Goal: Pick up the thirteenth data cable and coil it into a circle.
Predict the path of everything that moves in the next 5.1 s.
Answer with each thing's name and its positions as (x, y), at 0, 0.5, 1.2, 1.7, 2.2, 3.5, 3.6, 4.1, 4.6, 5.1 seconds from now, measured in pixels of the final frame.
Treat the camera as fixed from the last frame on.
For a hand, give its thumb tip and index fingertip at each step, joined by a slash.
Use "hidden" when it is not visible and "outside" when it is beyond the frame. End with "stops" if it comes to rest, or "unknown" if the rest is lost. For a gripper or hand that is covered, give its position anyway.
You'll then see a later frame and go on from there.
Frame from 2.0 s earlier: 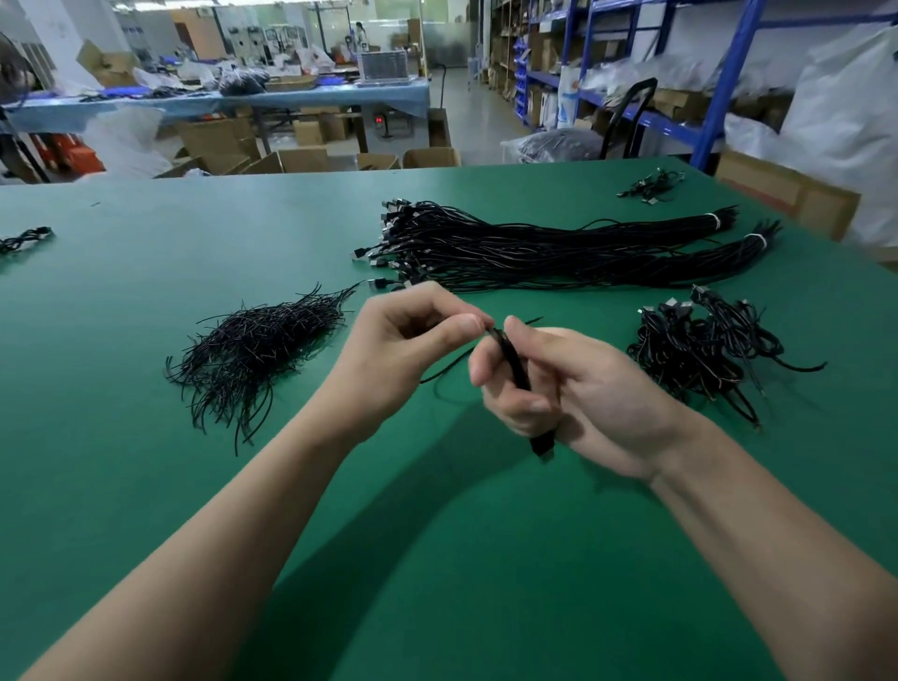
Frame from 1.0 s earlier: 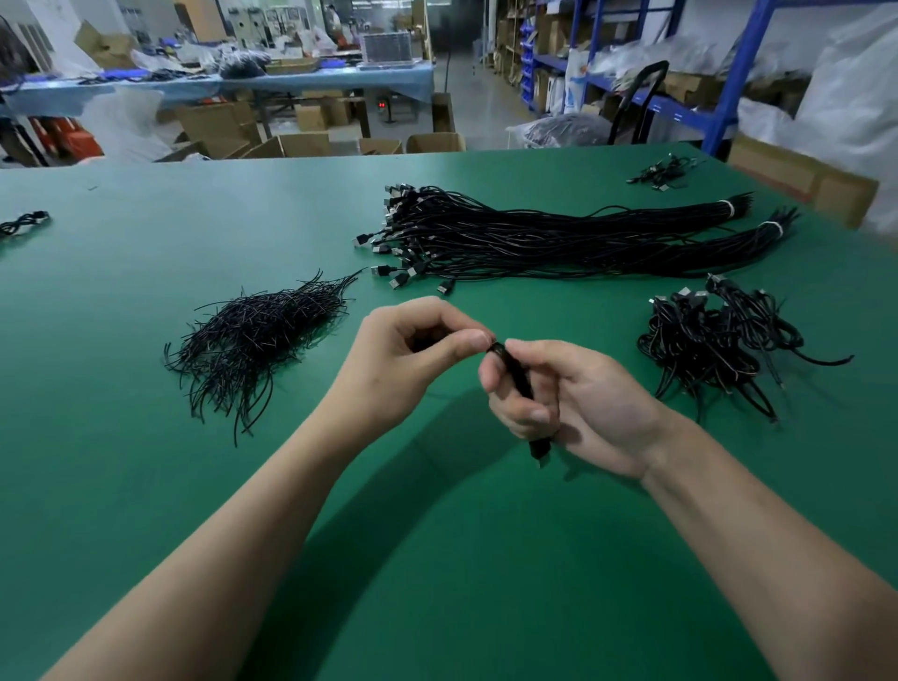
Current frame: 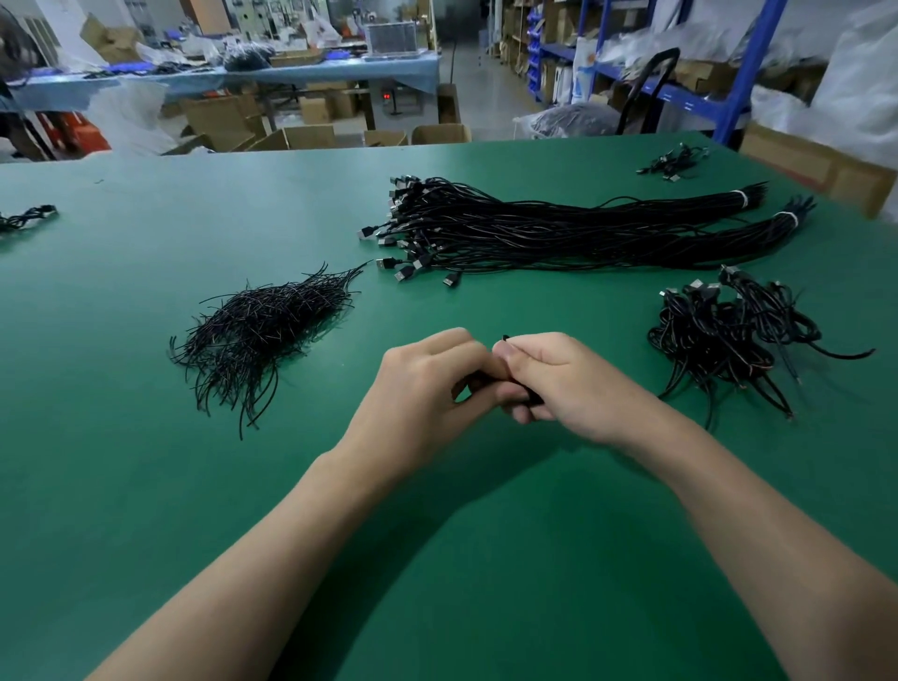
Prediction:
black USB data cable: (525, 392) (538, 423) (546, 414) (546, 416) (547, 431) (508, 401) (510, 400) (502, 377) (499, 412) (509, 342)
left hand: (512, 382)/(496, 380) (478, 365)/(469, 370) (492, 374)/(489, 378) (503, 368)/(521, 346) (493, 386)/(506, 384) (484, 370)/(480, 389) (484, 368)/(479, 385) (485, 374)/(490, 387) (502, 390)/(476, 434) (490, 340)/(499, 387)
right hand: (491, 347)/(511, 392) (499, 391)/(493, 428) (514, 376)/(504, 406) (518, 376)/(509, 405) (506, 398)/(496, 427) (511, 377)/(509, 416) (515, 372)/(497, 414) (512, 377)/(526, 415) (490, 402)/(498, 400) (513, 350)/(490, 355)

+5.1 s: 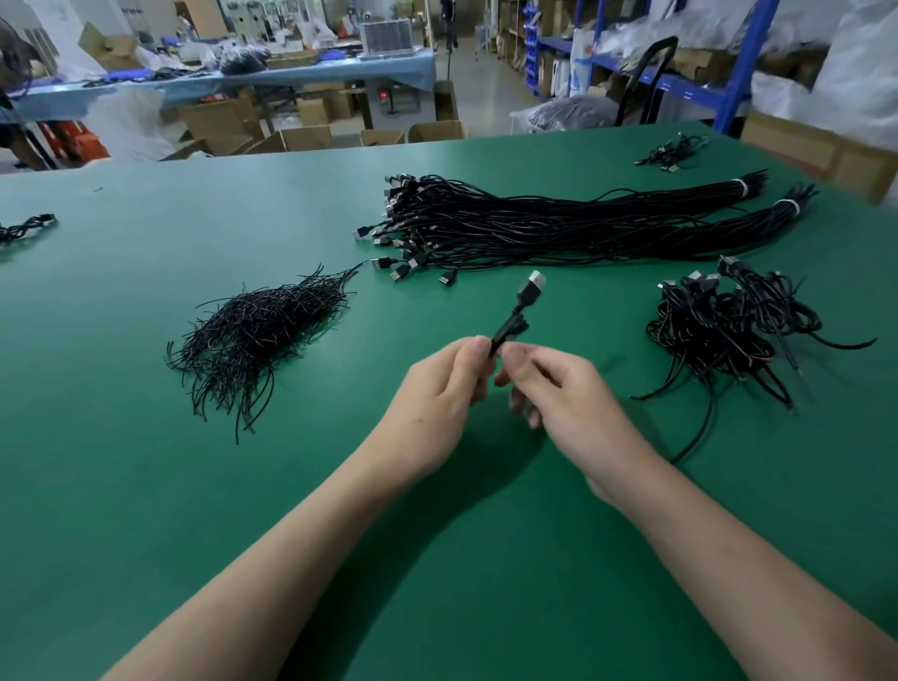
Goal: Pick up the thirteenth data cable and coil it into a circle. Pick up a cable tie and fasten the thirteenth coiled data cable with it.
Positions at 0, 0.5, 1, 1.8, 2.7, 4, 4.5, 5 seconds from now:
black USB data cable: (502, 338) (515, 364) (532, 384) (514, 393) (525, 365) (481, 356) (464, 353) (459, 354)
black twist tie: hidden hidden hidden (357, 297) (501, 367) (499, 370) (488, 365) (484, 341)
left hand: (482, 337)/(493, 384) (504, 345)/(528, 410) (283, 351)/(283, 320) (355, 299)/(359, 298) (472, 356)/(485, 335) (490, 372)/(499, 340) (486, 362)/(484, 333) (472, 344)/(468, 318)
right hand: (506, 346)/(484, 352) (513, 337)/(502, 386) (517, 351)/(505, 376) (500, 362)/(489, 396) (521, 335)/(498, 361) (489, 359)/(461, 364) (488, 378)/(464, 357) (489, 361)/(471, 379)

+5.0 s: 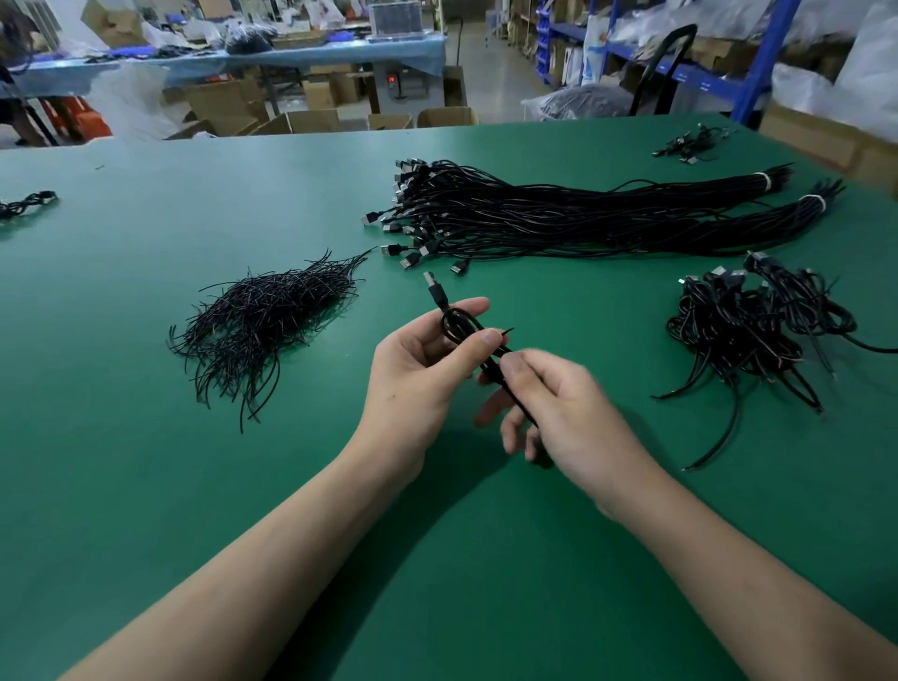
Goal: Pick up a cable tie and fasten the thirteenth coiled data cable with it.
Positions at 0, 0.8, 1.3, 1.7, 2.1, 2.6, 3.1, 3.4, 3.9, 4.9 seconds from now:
black USB data cable: (477, 347) (482, 352) (486, 362) (491, 361) (505, 382) (502, 367) (501, 373) (485, 353) (489, 361) (500, 374)
black twist tie: (504, 334) (517, 363) (514, 358) (520, 354) (521, 378) (516, 367) (509, 366) (505, 360) (502, 359) (508, 371)
left hand: (491, 337)/(487, 309) (506, 358)/(507, 340) (506, 356)/(499, 339) (514, 358)/(502, 335) (529, 385)/(541, 349) (510, 364)/(523, 316) (520, 361)/(532, 311) (482, 335)/(500, 305) (496, 350)/(491, 296) (506, 362)/(511, 344)
right hand: (508, 355)/(488, 373) (505, 369)/(494, 407) (510, 366)/(522, 367) (518, 361)/(521, 367) (521, 395)/(515, 389) (523, 368)/(516, 379) (513, 372)/(511, 373) (508, 365)/(518, 357) (514, 369)/(496, 349) (507, 376)/(523, 376)

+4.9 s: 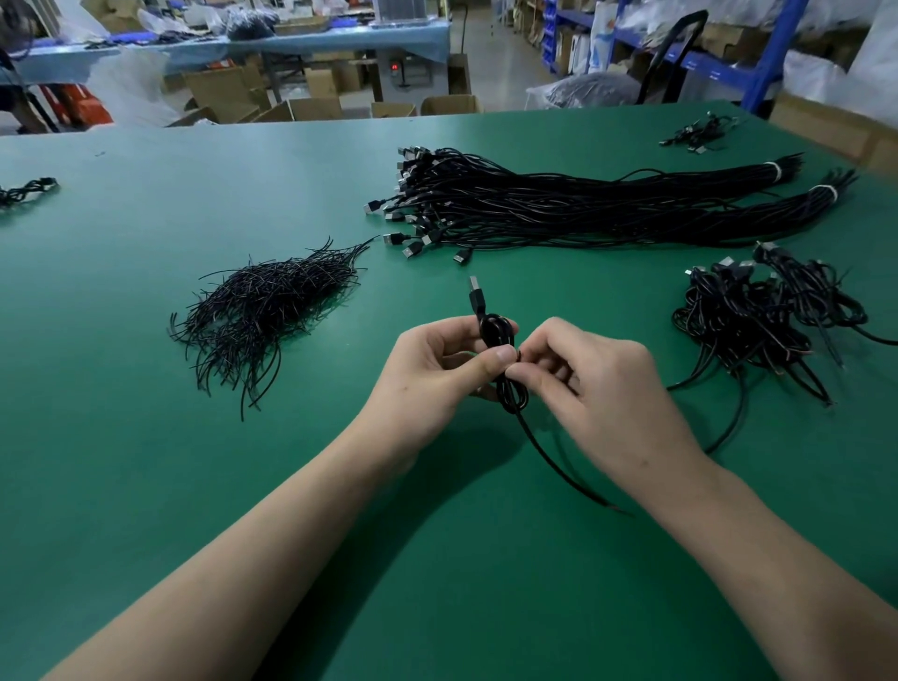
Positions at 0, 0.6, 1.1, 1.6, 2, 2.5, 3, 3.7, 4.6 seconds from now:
black USB data cable: (504, 364) (514, 350) (511, 346) (532, 331) (516, 334) (532, 348) (508, 347) stops
black twist tie: (512, 361) (529, 349) (526, 344) (540, 328) (530, 334) (543, 338) (521, 348) stops
left hand: (510, 352)/(515, 333) (521, 346)/(522, 320) (513, 339)/(505, 325) (497, 341)/(527, 309) (524, 336)/(515, 343) (516, 364)/(538, 329) (512, 335)/(505, 334) (513, 344)/(506, 362) (516, 348)/(518, 360)
right hand: (511, 365)/(527, 366) (530, 347)/(541, 379) (528, 342)/(535, 372) (541, 332)/(550, 353) (534, 327)/(534, 362) (552, 326)/(549, 354) (518, 353)/(526, 379) (530, 345)/(531, 369) (524, 346)/(530, 375)

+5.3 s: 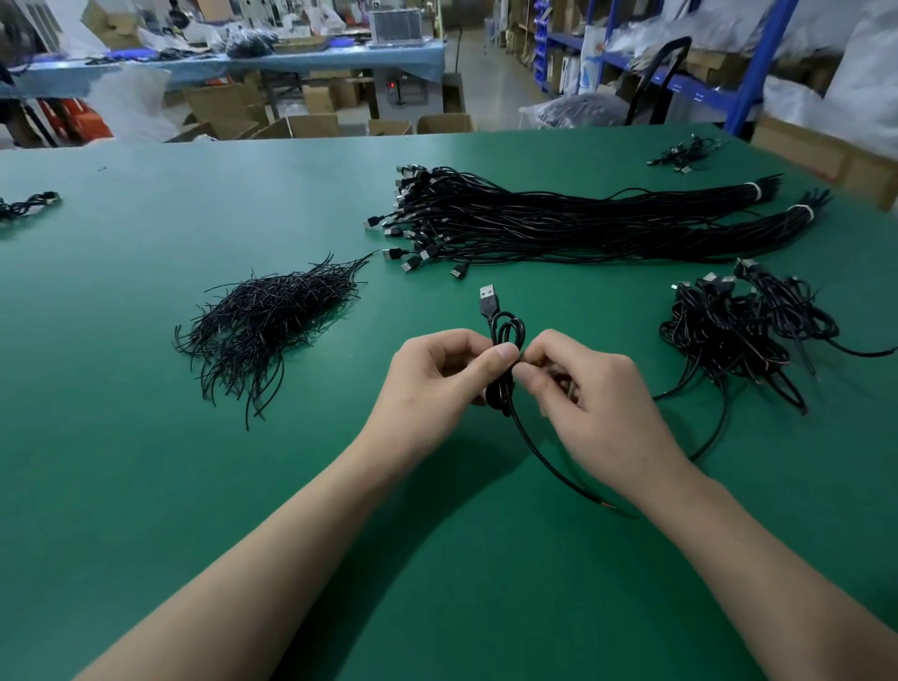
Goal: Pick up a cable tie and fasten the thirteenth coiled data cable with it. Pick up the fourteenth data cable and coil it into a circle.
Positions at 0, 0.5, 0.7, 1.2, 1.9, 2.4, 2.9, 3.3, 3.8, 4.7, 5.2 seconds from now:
black USB data cable: (502, 362) (543, 337) (687, 295) hidden hidden hidden hidden hidden hidden hidden hidden
black twist tie: (515, 361) (551, 336) hidden hidden hidden hidden hidden hidden hidden hidden hidden
black USB data cable: hidden hidden hidden hidden (474, 274) (359, 211) (378, 223) (517, 282) (452, 307) (594, 340) (558, 368)
left hand: (514, 344)/(507, 376) (514, 323)/(523, 349) (476, 300)/(466, 293) (473, 265)/(448, 266) (431, 282)/(433, 287) (309, 212)/(319, 215) (355, 263)/(353, 256) (482, 383)/(496, 381) (454, 217)/(484, 242) (574, 370)/(571, 373) (532, 324)/(518, 330)
right hand: (515, 365)/(532, 382) (558, 331)/(573, 353) (697, 284)/(707, 303) (702, 264)/(716, 234) (487, 262)/(500, 233) (505, 252)/(509, 228) (468, 260)/(453, 276) (516, 290)/(488, 292) (442, 345)/(459, 409) (601, 257)/(560, 272) (542, 333)/(521, 385)

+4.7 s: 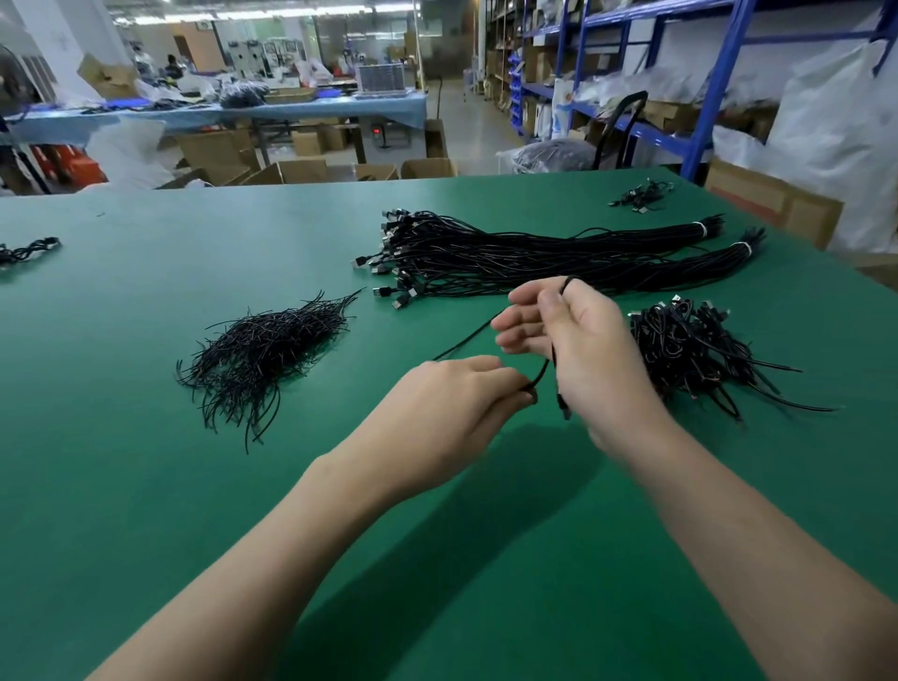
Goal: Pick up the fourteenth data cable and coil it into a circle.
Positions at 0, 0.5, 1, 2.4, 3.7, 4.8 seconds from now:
black USB data cable: (546, 362) (513, 386) (532, 344) (518, 402) (502, 415) (479, 438)
left hand: (529, 388)/(530, 391) (491, 350)/(480, 355) (511, 371)/(519, 372) (489, 379)/(484, 371) (482, 378)/(474, 387) (496, 410)/(469, 452)
right hand: (548, 294)/(515, 307) (498, 357)/(482, 401) (525, 319)/(514, 353) (488, 365)/(475, 411) (496, 383)/(465, 418) (472, 428)/(487, 425)

